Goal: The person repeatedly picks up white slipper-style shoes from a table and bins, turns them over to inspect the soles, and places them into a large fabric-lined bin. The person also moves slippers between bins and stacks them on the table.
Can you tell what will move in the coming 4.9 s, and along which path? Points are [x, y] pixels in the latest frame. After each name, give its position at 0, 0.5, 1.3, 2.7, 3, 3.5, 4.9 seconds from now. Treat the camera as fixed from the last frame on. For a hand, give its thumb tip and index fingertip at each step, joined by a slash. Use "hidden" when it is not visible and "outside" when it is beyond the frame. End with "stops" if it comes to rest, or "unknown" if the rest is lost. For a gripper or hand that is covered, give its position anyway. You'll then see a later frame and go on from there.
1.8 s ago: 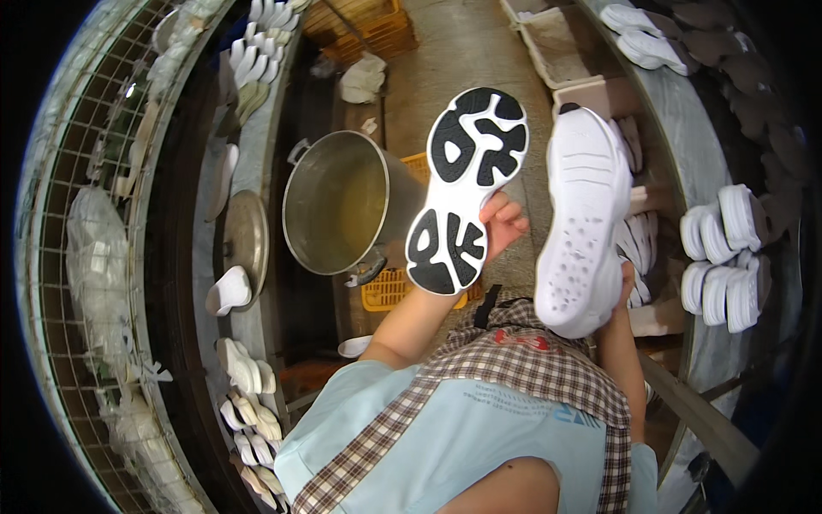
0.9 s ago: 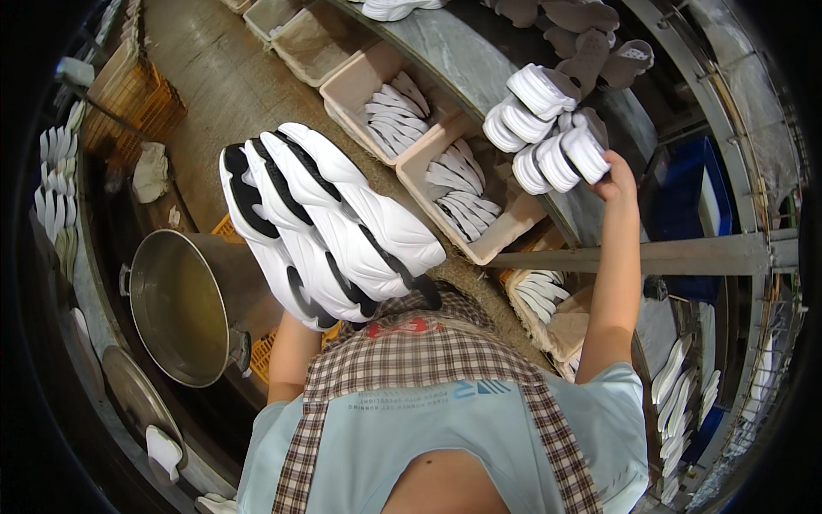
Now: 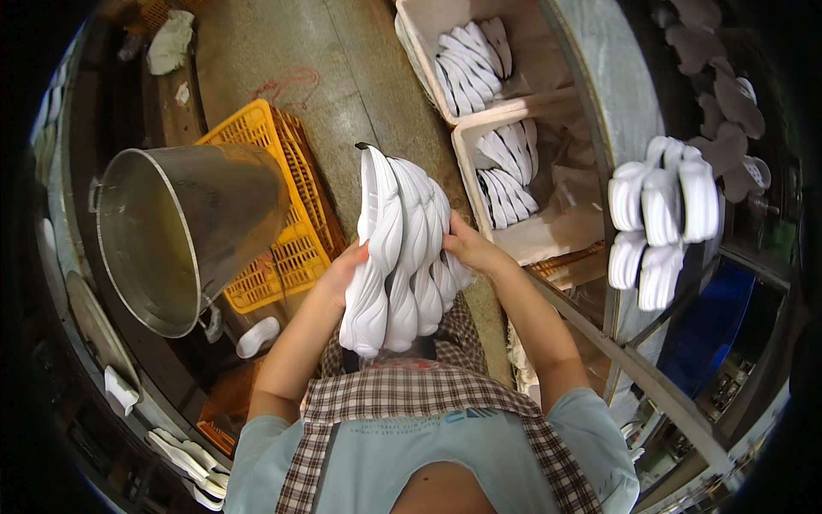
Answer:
stack of white shoe soles with black tread: [405, 251] [545, 199] [568, 196] [587, 182] hidden hidden hidden
left hand: [369, 244]/[392, 231] [530, 209]/[526, 193] [564, 225]/[566, 215] [436, 205]/[426, 162] [444, 211]/[428, 172] [473, 207]/[460, 165] [448, 225]/[436, 190]
right hand: [431, 235]/[430, 205] [531, 201]/[529, 191] [563, 192]/[584, 177] [741, 208]/[739, 208] [722, 170]/[709, 159] [709, 159]/[699, 156] [704, 131]/[705, 129]

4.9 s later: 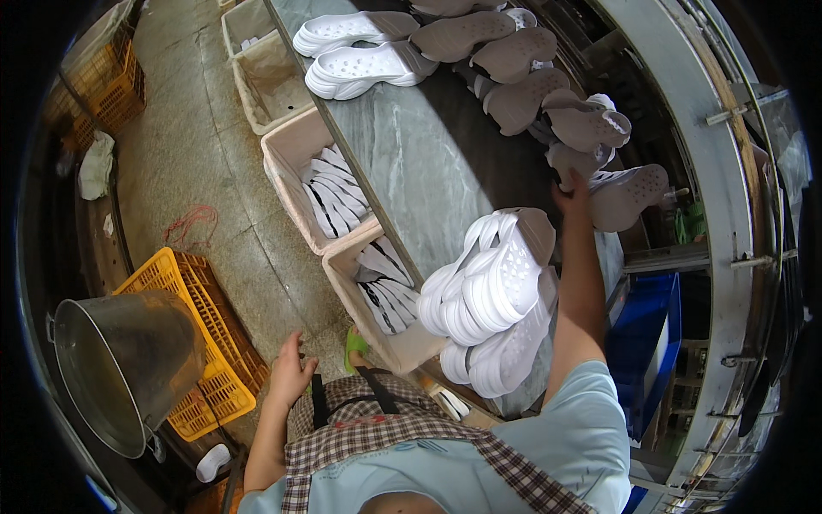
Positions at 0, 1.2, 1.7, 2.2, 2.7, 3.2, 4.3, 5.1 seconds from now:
stack of white shoe soles with black tread: [584, 131] [311, 432] [245, 457] [252, 463] [260, 408] [262, 366] [253, 432] [231, 474]
pair of white shoe soles: hidden [567, 225] [567, 225] [567, 225] [567, 225] [530, 173] [307, 376] hidden
left hand: [314, 360]/[298, 333] [259, 333]/[272, 249] [221, 382]/[242, 322] [222, 344]/[274, 312] [256, 355]/[299, 333] [264, 354]/[302, 330] [201, 367]/[241, 333] [174, 408]/[198, 361]
right hand: [566, 174]/[569, 171] [382, 408]/[397, 335] [348, 447]/[382, 353] [314, 459]/[332, 398] [534, 213]/[532, 200] [542, 173]/[542, 175] [314, 412]/[327, 340] [324, 404]/[294, 357]

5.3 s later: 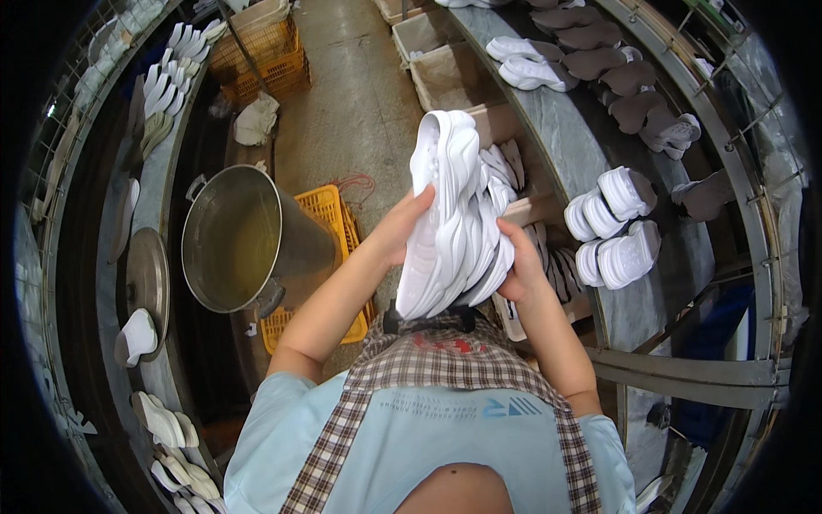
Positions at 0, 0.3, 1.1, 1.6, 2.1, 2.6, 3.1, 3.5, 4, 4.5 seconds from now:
stack of white shoe soles with black tread: [452, 216] [447, 223] [434, 215] [434, 229] [449, 211] [431, 222] [416, 231] [384, 240] [377, 234] [433, 232]
left hand: [429, 184]/[452, 183] [432, 185]/[459, 196] [408, 194]/[430, 182] [405, 213]/[416, 189] unknown
right hand: [502, 217]/[473, 216] [501, 219]/[465, 227] [483, 255]/[506, 207] [477, 274]/[506, 212] [475, 258]/[493, 200] [509, 234]/[483, 218] [475, 261]/[473, 220] [538, 244]/[501, 204] [533, 249]/[475, 236] [496, 265]/[468, 227]

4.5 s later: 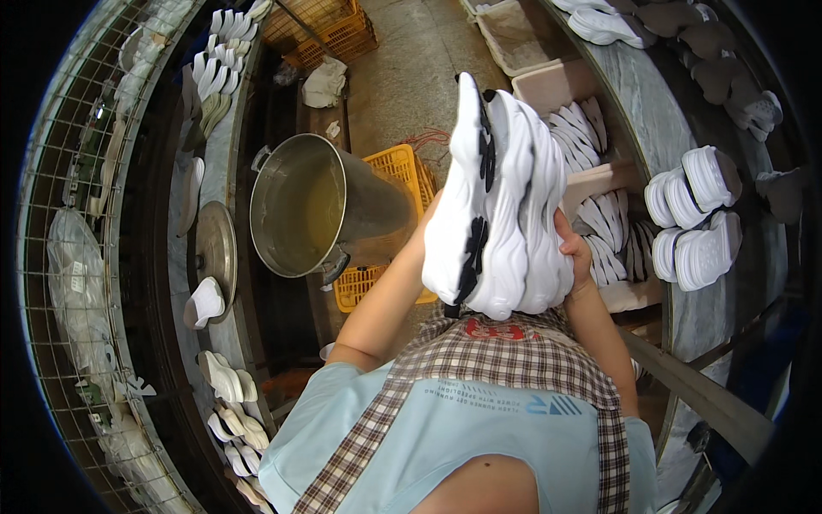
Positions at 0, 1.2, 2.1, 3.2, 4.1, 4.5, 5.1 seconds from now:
stack of white shoe soles with black tread: [498, 206] [496, 224] [496, 224] [498, 246] [482, 331] [500, 300] [672, 219]
left hand: [460, 170]/[498, 169] [473, 179]/[500, 172] [468, 190]/[508, 184] [507, 236]/[495, 195] [490, 305]/[491, 300] [449, 253]/[443, 246] [465, 295]/[465, 291]
right hand: [566, 246]/[540, 200] [537, 223]/[522, 197] [699, 188]/[714, 176] [511, 241]/[519, 195] [512, 326]/[498, 308] [540, 311]/[534, 286] [675, 236]/[686, 239]

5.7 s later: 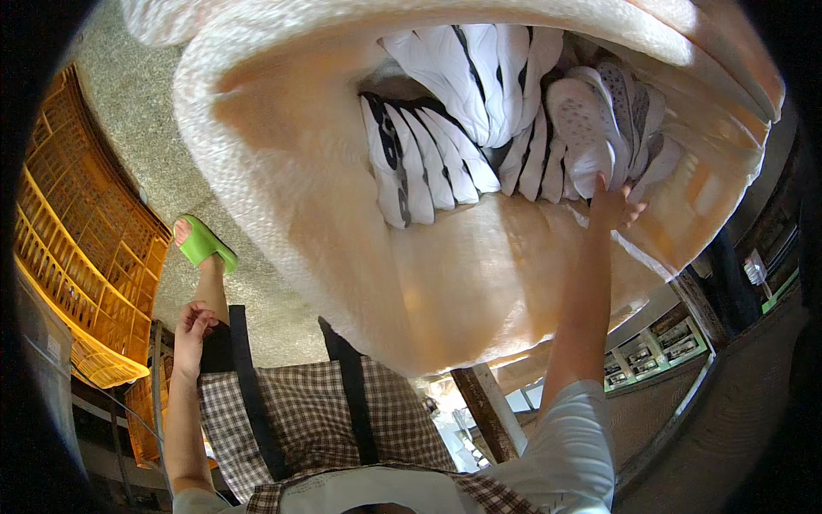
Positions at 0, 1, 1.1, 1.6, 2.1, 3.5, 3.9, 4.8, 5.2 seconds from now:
stack of white shoe soles with black tread: [606, 131] [603, 121] [601, 121] [623, 129] [622, 119] [607, 106] [607, 106] hidden hidden
left hand: [204, 313]/[206, 306] [203, 308]/[205, 300] [202, 307]/[203, 300] [201, 305]/[204, 299] [199, 301]/[201, 294] [192, 299]/[194, 290] [186, 336]/[165, 293] outside outside
right hand: [601, 173]/[630, 183] [599, 134]/[612, 137] [598, 129]/[609, 134] [632, 181]/[651, 183] [635, 153]/[653, 142] [507, 90]/[538, 71] [552, 134]/[568, 116] [783, 361]/[782, 344] unknown

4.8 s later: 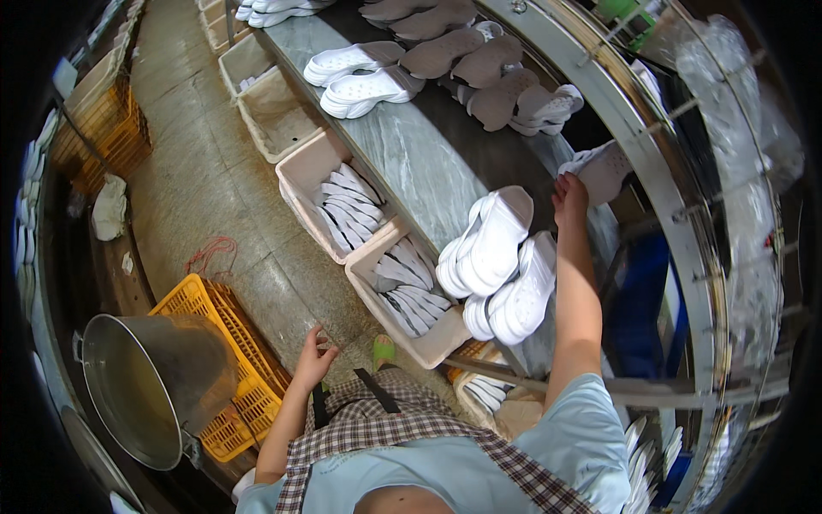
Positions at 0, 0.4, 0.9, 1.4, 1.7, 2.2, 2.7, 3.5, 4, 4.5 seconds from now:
stack of white shoe soles with black tread: [547, 109] [546, 108] [546, 116] [531, 118] [523, 127] [522, 123] [515, 120] [341, 193] [285, 299] [297, 331]
left hand: [338, 347]/[320, 325] [348, 351]/[327, 336] [343, 353]/[324, 338] [339, 358]/[325, 345] [338, 364]/[325, 350] [351, 306]/[334, 282] [491, 141]/[492, 126] [384, 341]/[380, 326] [217, 295]/[235, 267] [285, 328]/[259, 303]
right hand: [566, 174]/[564, 175] [524, 114]/[508, 116] [554, 142]/[551, 144] [545, 146]/[546, 151] [537, 156]/[536, 163] [539, 161]/[536, 163] [546, 164]/[542, 161] [414, 269]/[417, 234] [337, 373]/[377, 302] [337, 366]/[364, 309]

